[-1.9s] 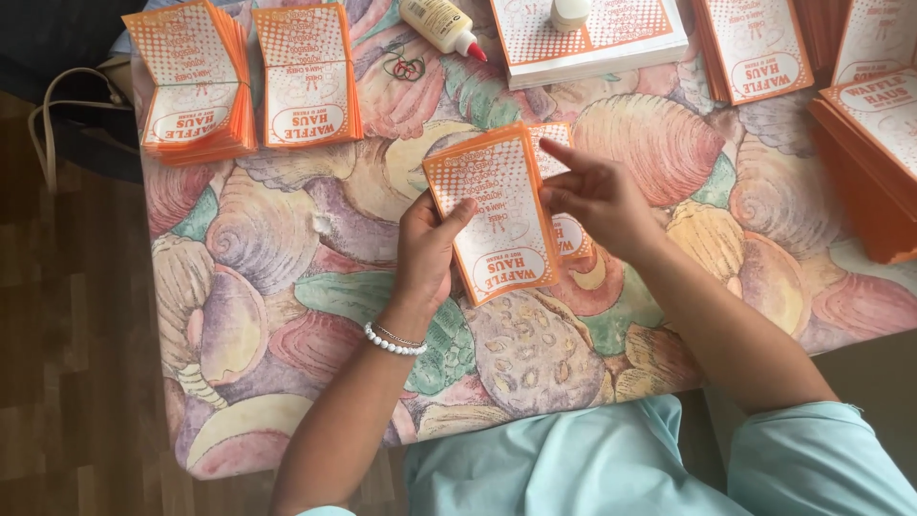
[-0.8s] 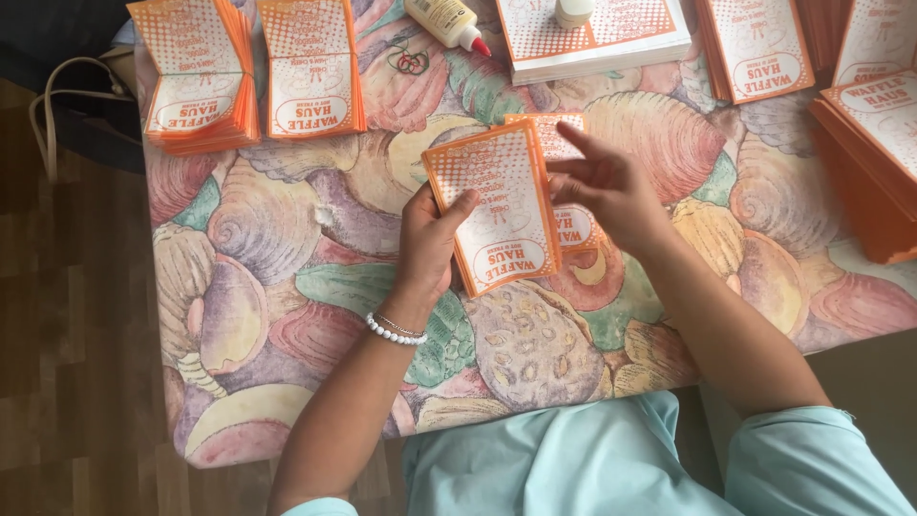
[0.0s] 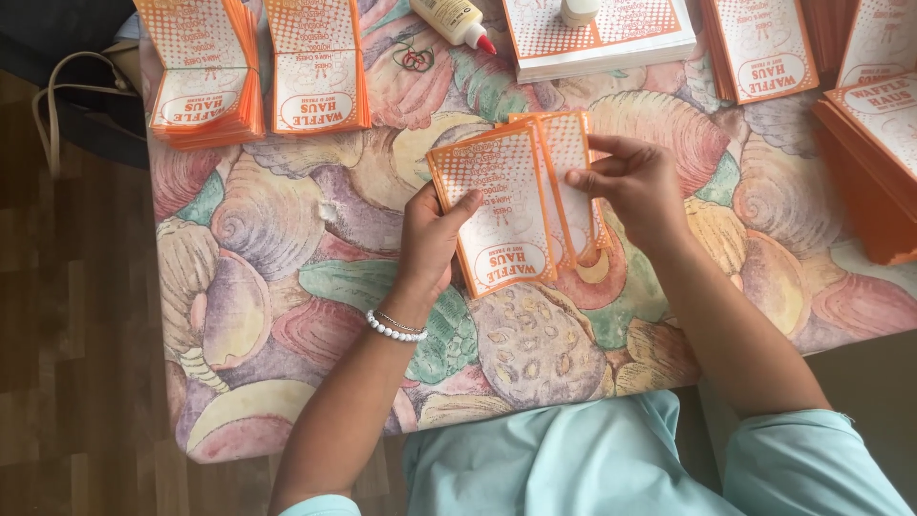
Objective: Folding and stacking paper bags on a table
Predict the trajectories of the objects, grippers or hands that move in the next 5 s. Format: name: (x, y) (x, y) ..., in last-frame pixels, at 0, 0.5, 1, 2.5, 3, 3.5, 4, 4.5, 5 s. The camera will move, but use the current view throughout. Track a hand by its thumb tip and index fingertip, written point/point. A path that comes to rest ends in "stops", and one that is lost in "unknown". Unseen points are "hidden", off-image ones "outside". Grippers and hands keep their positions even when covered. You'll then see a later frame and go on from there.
right hand: (563, 180)/(580, 136) (557, 182)/(579, 130) (556, 193)/(574, 132) (551, 176)/(570, 117) (565, 173)/(570, 138) (570, 158)/(592, 109) (576, 157)/(601, 112) (573, 162)/(603, 105) (561, 174)/(590, 118)

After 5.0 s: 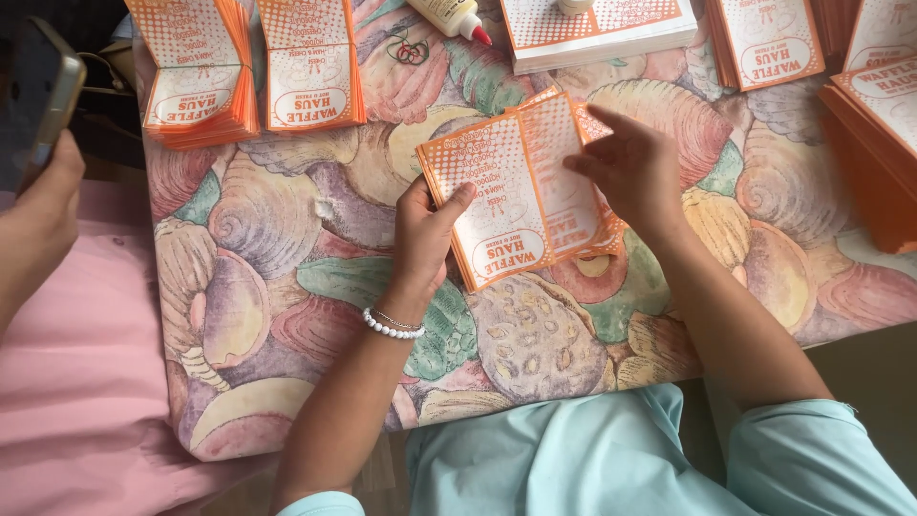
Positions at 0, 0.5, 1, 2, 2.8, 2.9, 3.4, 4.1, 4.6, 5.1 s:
stack of orange and white paper bags: (490, 201) (493, 197) (502, 207) (497, 193) (499, 198) (495, 197) (499, 195) (476, 184) (571, 223) (581, 235)
left hand: (476, 182)/(465, 175) (481, 183)/(468, 177) (492, 186)/(477, 180) (476, 184)/(464, 186) (475, 185)/(465, 188) (471, 186)/(461, 189) (479, 182)/(470, 180) (450, 174)/(437, 167) (542, 201)/(467, 165) (537, 200)/(471, 153)
right hand: (561, 166)/(591, 109) (557, 173)/(577, 119) (537, 196)/(549, 142) (574, 150)/(608, 89) (544, 187)/(555, 127) (549, 183)/(560, 130) (561, 173)/(576, 130) (590, 144)/(616, 82) (568, 153)/(599, 145) (564, 205)/(594, 138)

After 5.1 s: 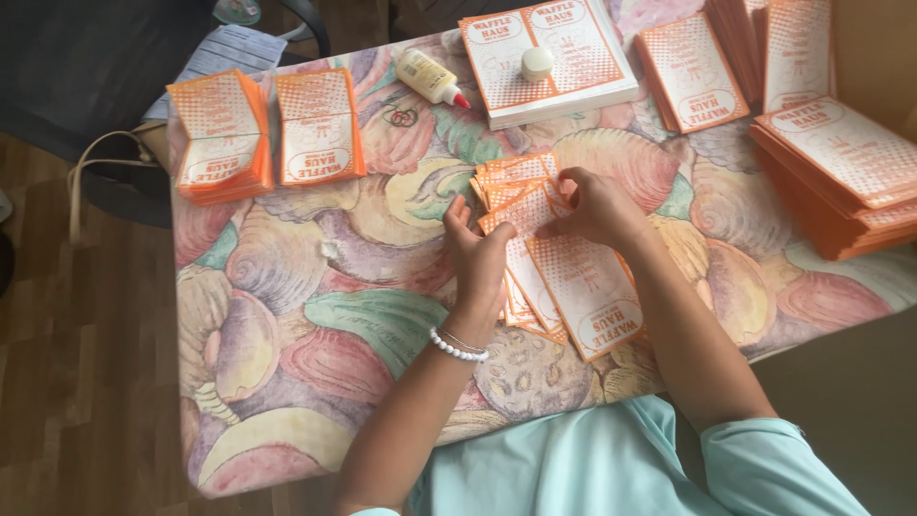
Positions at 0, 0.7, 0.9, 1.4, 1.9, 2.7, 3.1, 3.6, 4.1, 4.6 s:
stack of orange and white paper bags: (556, 261) (554, 245) (541, 214) (503, 181) (508, 197) (505, 195) (509, 200) (511, 202) stops
left hand: (513, 231)/(454, 196) (534, 239)/(503, 200) (523, 215)/(503, 183) (500, 208)/(473, 175) (499, 226)/(482, 184) (493, 219)/(477, 173) (498, 222)/(480, 185) (498, 224)/(464, 157) (501, 239)/(480, 196) (504, 232)/(484, 205)
right hand: (539, 237)/(561, 179) (536, 199)/(569, 143) (542, 217)/(566, 133) (531, 216)/(592, 110) (556, 193)/(550, 132) (531, 223)/(520, 177) (522, 224)/(536, 175) (517, 242)/(548, 153) (528, 247)/(537, 175) (546, 244)/(543, 178)

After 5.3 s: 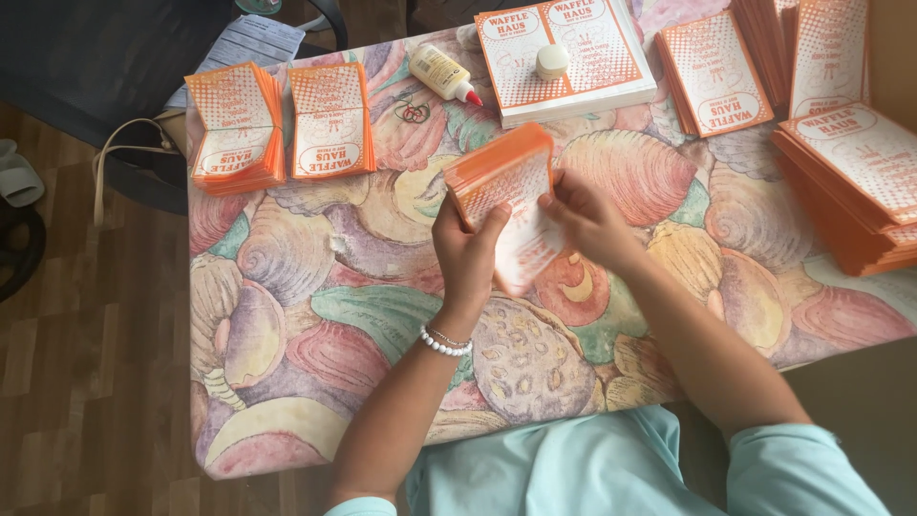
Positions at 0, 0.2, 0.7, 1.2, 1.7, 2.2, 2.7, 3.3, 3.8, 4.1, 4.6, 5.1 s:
stack of orange and white paper bags: (509, 201) (552, 190) (569, 180) (561, 174) (570, 169) (558, 148) (532, 145) stops
orange and white paper bag: hidden hidden hidden hidden (886, 151) (864, 150) (759, 122) (528, 211) (524, 246) (526, 255) (557, 212) (545, 232)
orange and white paper bag: hidden hidden hidden hidden hidden hidden hidden hidden hidden hidden (458, 231) (446, 172)
left hand: (505, 207)/(485, 184) (511, 199)/(436, 157) (518, 235)/(540, 130) (520, 230)/(535, 130) (519, 228)/(539, 119) (519, 212)/(521, 97) (509, 185)/(498, 155) (510, 251)/(500, 246) (492, 242)/(479, 233) (474, 229)/(462, 216) (459, 220)/(460, 212) (388, 183)/(386, 179)
right hand: (537, 199)/(530, 193) (560, 172)/(555, 171) (551, 166)/(544, 145) (585, 235)/(550, 130) (683, 194)/(713, 92) (859, 183)/(858, 208) (821, 132)/(809, 125) (592, 195)/(620, 131) (594, 214)/(584, 198) (568, 239)/(575, 216) (606, 198)/(603, 174) (629, 248)/(590, 202)

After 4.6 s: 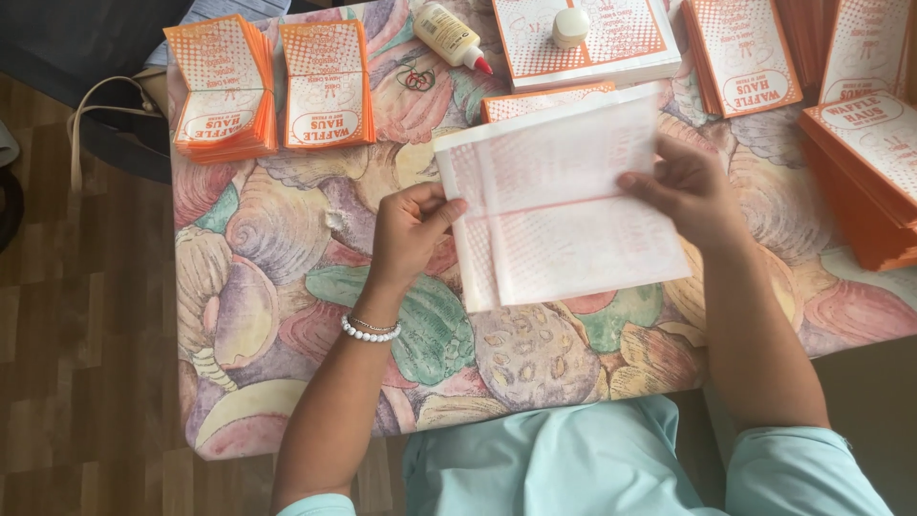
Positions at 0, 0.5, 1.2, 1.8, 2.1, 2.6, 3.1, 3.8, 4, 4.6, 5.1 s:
orange and white paper bag: (573, 198) (560, 219) (560, 219) (560, 219) (560, 219) (560, 219) (560, 219) (560, 219) (560, 219) hidden hidden
orange and white paper bag: (466, 215) (454, 150) (559, 207) (572, 233) (572, 233) (572, 233) hidden hidden hidden hidden hidden
orange and white paper bag: hidden hidden (443, 191) (555, 268) (584, 285) (566, 296) stops
orange and white paper bag: hidden hidden hidden (887, 134) (887, 134) (889, 144) (886, 112) (482, 167) (490, 175) (557, 238) (595, 198)
left hand: (465, 202)/(466, 194) (389, 159)/(387, 155) (415, 174)/(410, 175) (494, 238)/(508, 230) (563, 327)/(543, 239) (563, 293)/(559, 232) (557, 266)/(562, 216) (473, 180)/(473, 179) (436, 177)/(451, 143) (489, 204)/(485, 221) (436, 175)/(432, 179)
right hand: (623, 183)/(621, 157) (645, 238)/(607, 187) (623, 184)/(627, 163) (756, 163)/(775, 125) (793, 199)/(849, 146) (879, 188)/(907, 219) outside (543, 223)/(534, 198) (551, 221)/(556, 209) (599, 222)/(672, 87) (645, 184)/(651, 168)

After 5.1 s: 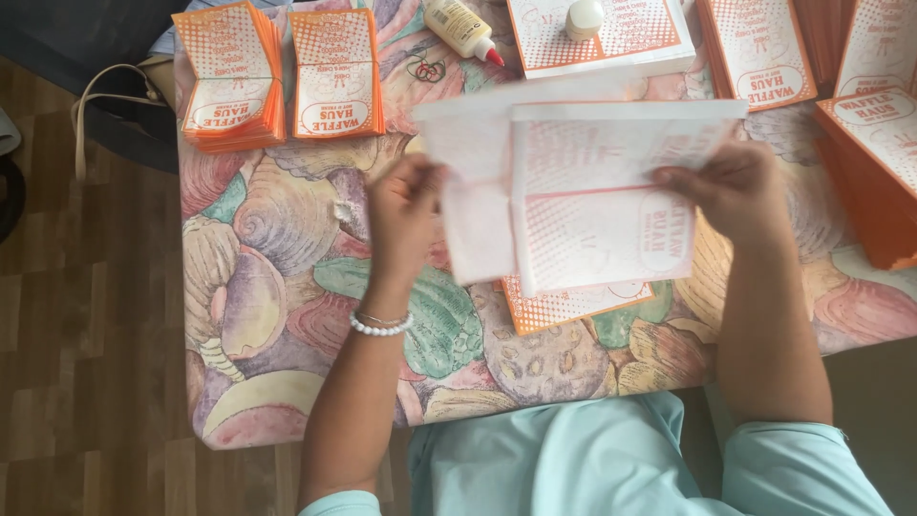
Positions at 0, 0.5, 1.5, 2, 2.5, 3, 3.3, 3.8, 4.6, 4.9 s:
orange and white paper bag: (609, 193) (586, 274) (586, 274) (586, 274) (586, 274) hidden hidden hidden hidden hidden
orange and white paper bag: (473, 183) (518, 150) (493, 153) (500, 256) (583, 268) (576, 306) (576, 306) (576, 306) hidden hidden
orange and white paper bag: hidden hidden hidden (671, 228) (752, 196) (588, 201) (544, 244) (580, 273) stops
orange and white paper bag: hidden hidden hidden hidden hidden hidden (598, 234) (744, 131) (756, 47) (754, 47)
left hand: (449, 167)/(445, 171) (444, 161)/(442, 159) (401, 163)/(409, 169) (422, 234)/(424, 223) (547, 254)/(541, 182) (507, 206)/(510, 187) (474, 196)/(474, 194) (498, 273)/(519, 274) (571, 306)/(579, 247) (568, 294)/(561, 277)
right hand: (658, 179)/(665, 164) (700, 216)/(688, 129) (608, 305)/(593, 287) (769, 175)/(755, 168) (851, 145)/(812, 159) (625, 179)/(659, 149) (634, 192)/(636, 156) (756, 160)/(745, 100) (719, 115)/(743, 122) (744, 98)/(754, 131)

